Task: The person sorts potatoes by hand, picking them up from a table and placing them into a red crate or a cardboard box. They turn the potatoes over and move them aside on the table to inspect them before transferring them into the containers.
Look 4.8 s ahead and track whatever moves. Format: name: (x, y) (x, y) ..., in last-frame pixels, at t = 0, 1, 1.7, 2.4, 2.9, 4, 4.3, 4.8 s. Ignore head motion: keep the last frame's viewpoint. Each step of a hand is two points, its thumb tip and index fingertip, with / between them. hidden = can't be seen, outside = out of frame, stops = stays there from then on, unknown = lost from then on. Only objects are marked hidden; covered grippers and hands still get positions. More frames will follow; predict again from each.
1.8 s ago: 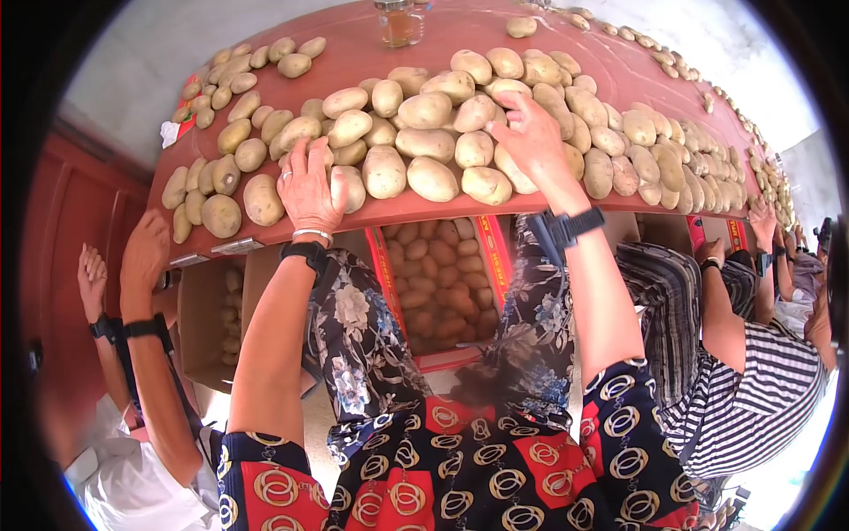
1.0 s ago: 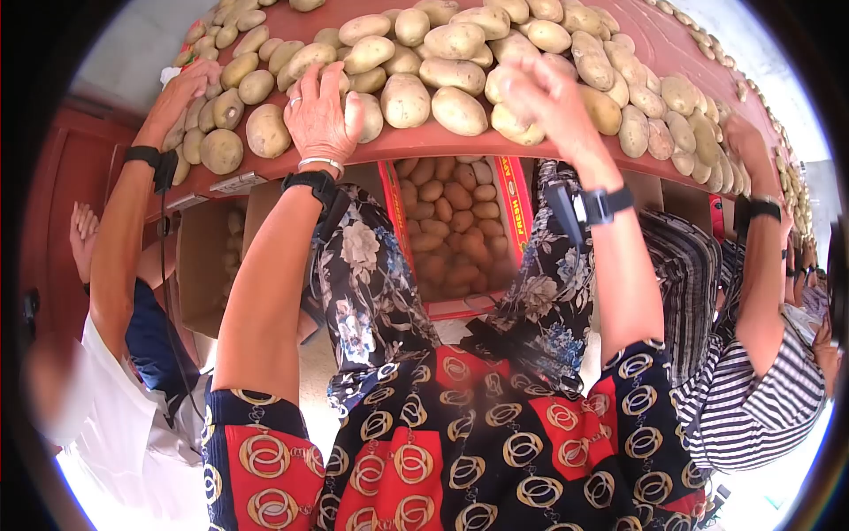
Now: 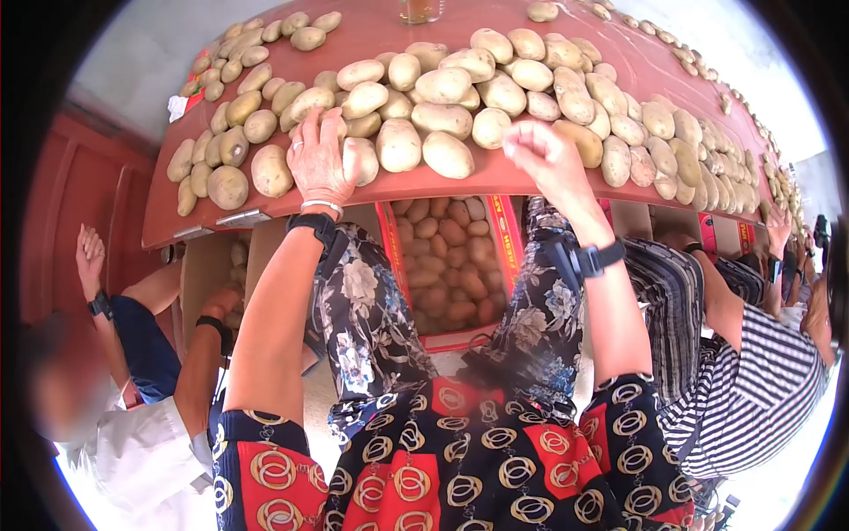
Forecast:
large tan potato: (443, 85) (503, 140) (470, 285) hidden hidden hidden hidden hidden
speckled oblong potato: (468, 65) (468, 65) (468, 65) (461, 70) (450, 64) hidden hidden hidden
pale oval potato: (525, 44) (525, 44) (525, 44) (525, 44) (525, 44) (525, 44) (525, 44) (489, 43)
right hand: (506, 150)/(502, 140) (505, 122)/(490, 109) (466, 283)/(461, 262) (463, 60)/(459, 42) (458, 67)/(457, 35) (544, 151)/(546, 155) (539, 70)/(548, 57) (475, 53)/(503, 32)

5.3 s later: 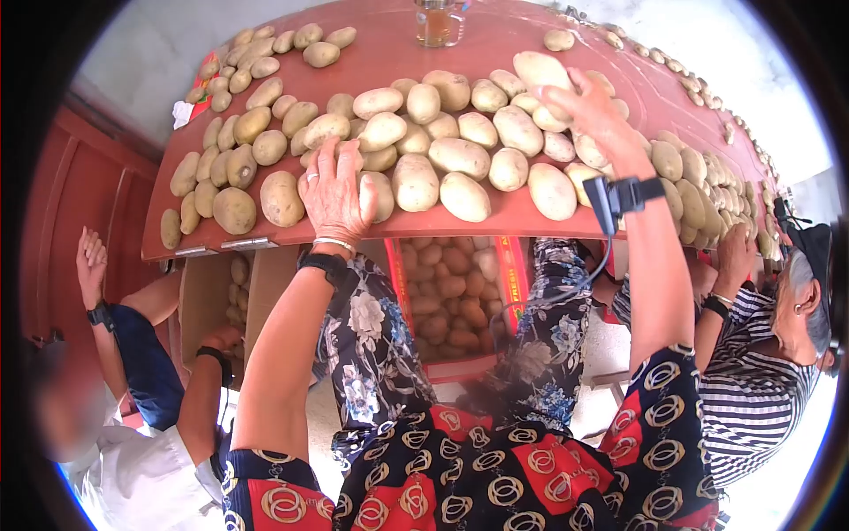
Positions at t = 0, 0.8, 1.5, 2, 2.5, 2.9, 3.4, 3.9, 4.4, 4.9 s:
pale oval potato: (541, 72) (523, 214) hidden hidden hidden hidden hidden hidden hidden hidden
tan oval potato: hidden (564, 151) (564, 151) (557, 144) (500, 257) hidden hidden hidden hidden hidden
smooth pale potato: (528, 104) (528, 104) (528, 104) (528, 104) (528, 104) (528, 104) (547, 119) (542, 109) (481, 312) hidden
right hand: (536, 93)/(551, 78) (512, 240)/(511, 203) (526, 184)/(531, 176) (546, 155)/(558, 121) (503, 251)/(493, 229) (515, 253)/(517, 243) (565, 130)/(561, 116) (550, 120)/(538, 99) (495, 311)/(484, 286) (592, 173)/(595, 163)

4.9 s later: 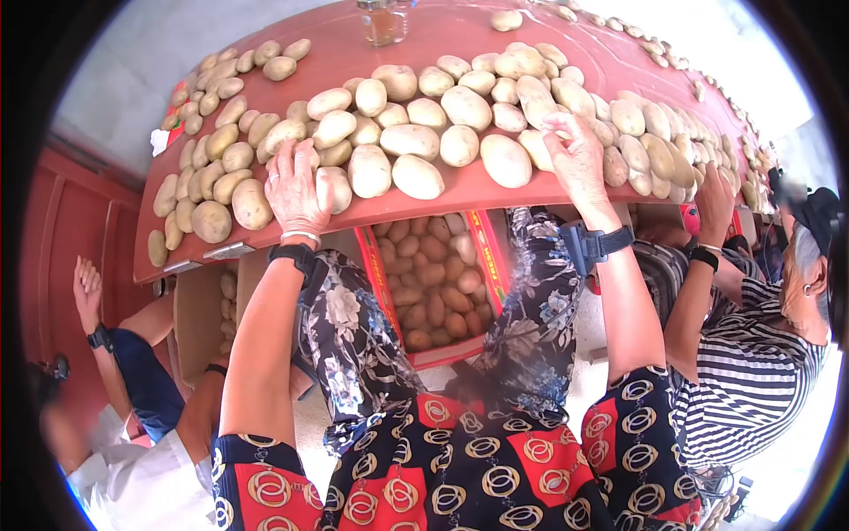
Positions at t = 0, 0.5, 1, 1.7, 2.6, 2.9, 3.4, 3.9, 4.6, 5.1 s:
short oval potato: (371, 97) (371, 97) (371, 97) (371, 97) (371, 97) (371, 97) (371, 97) (374, 92) (412, 175) hidden
left hand: (319, 173)/(309, 138) (320, 174)/(309, 138) (320, 175)/(309, 140) (323, 175)/(310, 141) (317, 176)/(307, 142) (297, 162)/(280, 131) unknown
right hand: (540, 133)/(542, 124) (480, 158)/(484, 136) (482, 157)/(486, 141) stops

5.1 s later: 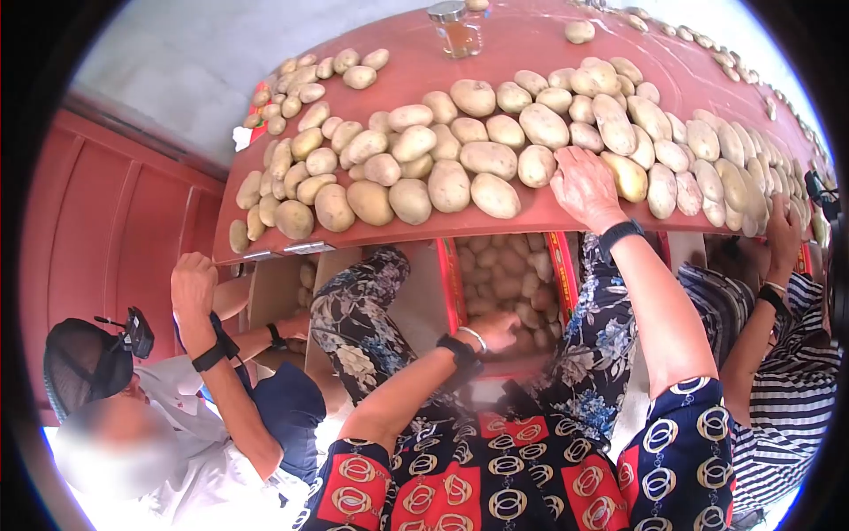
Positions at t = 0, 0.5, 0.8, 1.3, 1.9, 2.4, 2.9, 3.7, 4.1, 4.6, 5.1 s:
pale yellow oblong potato: (414, 143) (414, 143) (419, 140) (457, 196) hidden hidden hidden hidden hidden hidden hidden
small pinkish potato: (382, 169) (382, 169) (382, 169) (382, 169) (382, 169) (381, 165) (403, 197) hidden hidden hidden hidden
pinkish oblong potato: (410, 117) (410, 117) (410, 117) (410, 117) (410, 117) (410, 117) (410, 117) (410, 117) (416, 120) (442, 140) hidden
left hand: (514, 332)/(516, 320) (446, 161)/(443, 132) (425, 155)/(423, 120) (473, 214)/(468, 185) (503, 250)/(506, 229) (405, 174)/(386, 149) (395, 196)/(400, 183) (481, 231)/(485, 211) (409, 134)/(415, 101) (461, 151)/(446, 133) (518, 317)/(527, 295)

